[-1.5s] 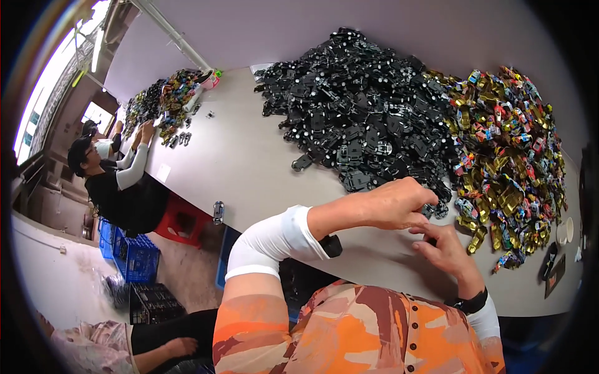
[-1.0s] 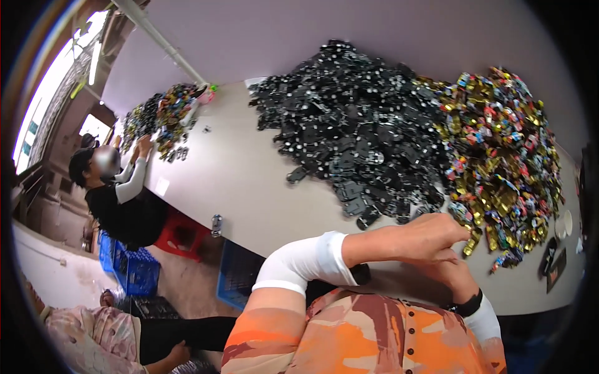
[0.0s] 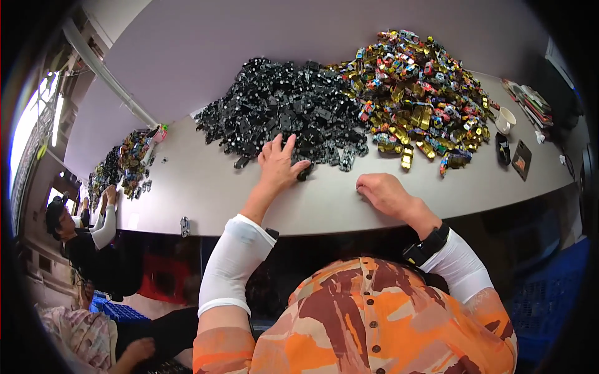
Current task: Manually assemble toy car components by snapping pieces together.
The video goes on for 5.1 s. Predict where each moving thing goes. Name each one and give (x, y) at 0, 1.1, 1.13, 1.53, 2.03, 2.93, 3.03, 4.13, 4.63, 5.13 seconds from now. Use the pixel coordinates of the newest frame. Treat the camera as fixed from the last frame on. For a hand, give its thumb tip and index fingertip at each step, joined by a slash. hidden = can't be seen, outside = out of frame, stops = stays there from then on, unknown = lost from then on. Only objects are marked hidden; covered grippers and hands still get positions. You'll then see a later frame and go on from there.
black toy car chassis: (304, 173) (304, 173) (304, 173) (304, 173) (304, 173) (304, 173) (304, 173) (304, 173) (320, 164) (355, 146)
left hand: (306, 163)/(292, 137) (315, 182)/(299, 150) (315, 183)/(299, 150) (312, 182)/(300, 153) (305, 178)/(300, 154) (307, 197)/(307, 162) (310, 194)/(308, 161) (298, 151)/(297, 119) (322, 171)/(322, 165) (354, 156)/(358, 155)
right hand: (361, 190)/(360, 189) (360, 196)/(374, 193) (361, 197)/(375, 193) (366, 199)/(375, 193) (364, 198)/(376, 191) (364, 170)/(367, 175) (376, 133)/(370, 127) unknown

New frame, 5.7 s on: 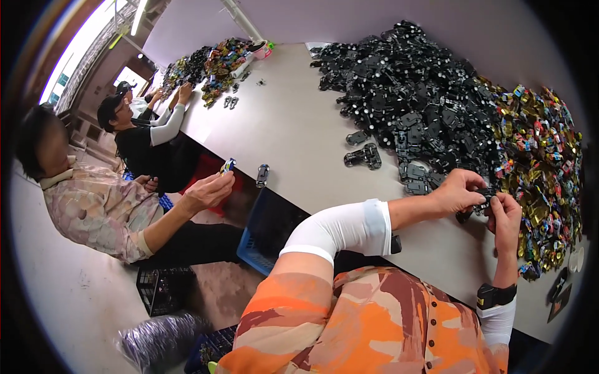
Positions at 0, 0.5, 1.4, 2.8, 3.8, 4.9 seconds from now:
black toy car chassis: (486, 196) (482, 196) (483, 209) (486, 216) (477, 188) (475, 208)
colorful toy car shell with gold inside: (500, 241) (500, 241) (500, 241) (500, 241) (500, 241) (484, 219)
left hand: (481, 199)/(483, 191) (477, 204)/(482, 183) (268, 172)/(266, 162) (238, 182)/(228, 189) (465, 199)/(473, 177) (475, 215)/(480, 207)
right hand: (493, 197)/(491, 201) (491, 199)/(488, 206) (477, 208)/(480, 209) (481, 214)/(484, 211) (489, 195)/(483, 203) (495, 217)/(490, 219)

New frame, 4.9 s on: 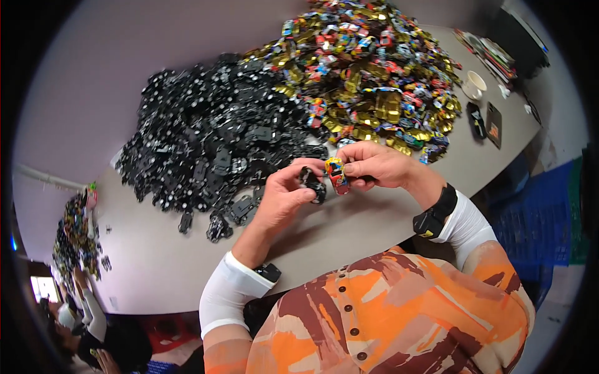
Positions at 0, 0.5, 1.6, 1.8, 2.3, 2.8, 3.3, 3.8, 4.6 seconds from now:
black toy car chassis: (313, 184) (291, 168) (286, 162) (291, 161) (296, 166) (291, 167) stops
colorful toy car shell with gold inside: (337, 175) (307, 156) (314, 151) (313, 150) (294, 158) (300, 161) (298, 157) (294, 159) (300, 159)
left hand: (316, 194)/(320, 175) (286, 168)/(295, 156) (286, 167)/(287, 150) (294, 169)/(292, 150) (297, 172)/(296, 156) (297, 176)/(294, 155) (291, 173)/(295, 154) (296, 170)/(296, 146) (295, 172)/(295, 149)
right hand: (343, 167)/(341, 172) (315, 172)/(310, 149) (316, 164)/(314, 149) (317, 165)/(315, 151) (304, 176)/(304, 155) (308, 175)/(294, 150) (307, 170)/(292, 142) (308, 176)/(302, 152) (307, 182)/(306, 153)

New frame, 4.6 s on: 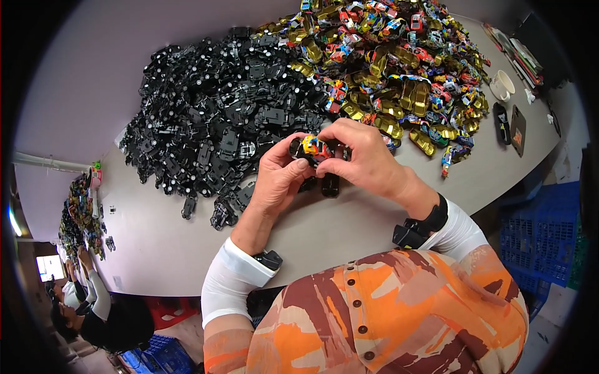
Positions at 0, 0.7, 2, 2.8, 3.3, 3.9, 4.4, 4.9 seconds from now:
black toy car chassis: (303, 151) (331, 158) (300, 148) (307, 152) (313, 159) (316, 166) (307, 159) (292, 157)
colorful toy car shell with gold inside: (315, 148) (342, 150) (336, 139) (332, 146) (319, 153) (315, 158) (307, 153) (303, 152)
left hand: (309, 161)/(310, 134) (337, 165)/(340, 140) (292, 150)/(302, 131) (306, 159)/(305, 136) (322, 172)/(316, 143) (325, 175)/(316, 144) (312, 161)/(308, 145) (292, 154)/(298, 141)
right hand: (321, 174)/(322, 140) (346, 165)/(340, 142) (343, 143)/(336, 120) (337, 155)/(335, 132) (330, 163)/(323, 144) (327, 166)/(318, 143) (327, 168)/(321, 150) (338, 162)/(323, 149)

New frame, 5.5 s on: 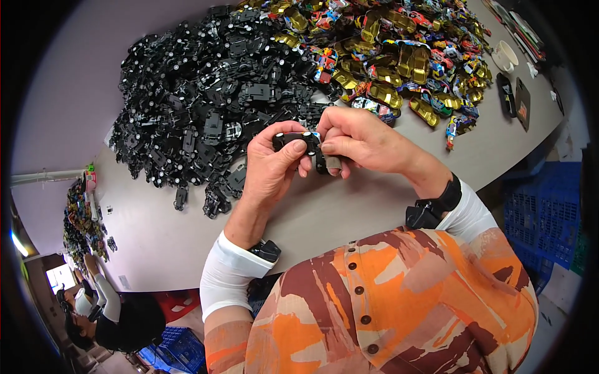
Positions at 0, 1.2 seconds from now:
left hand: (302, 140)/(303, 127) (312, 154)/(314, 140)

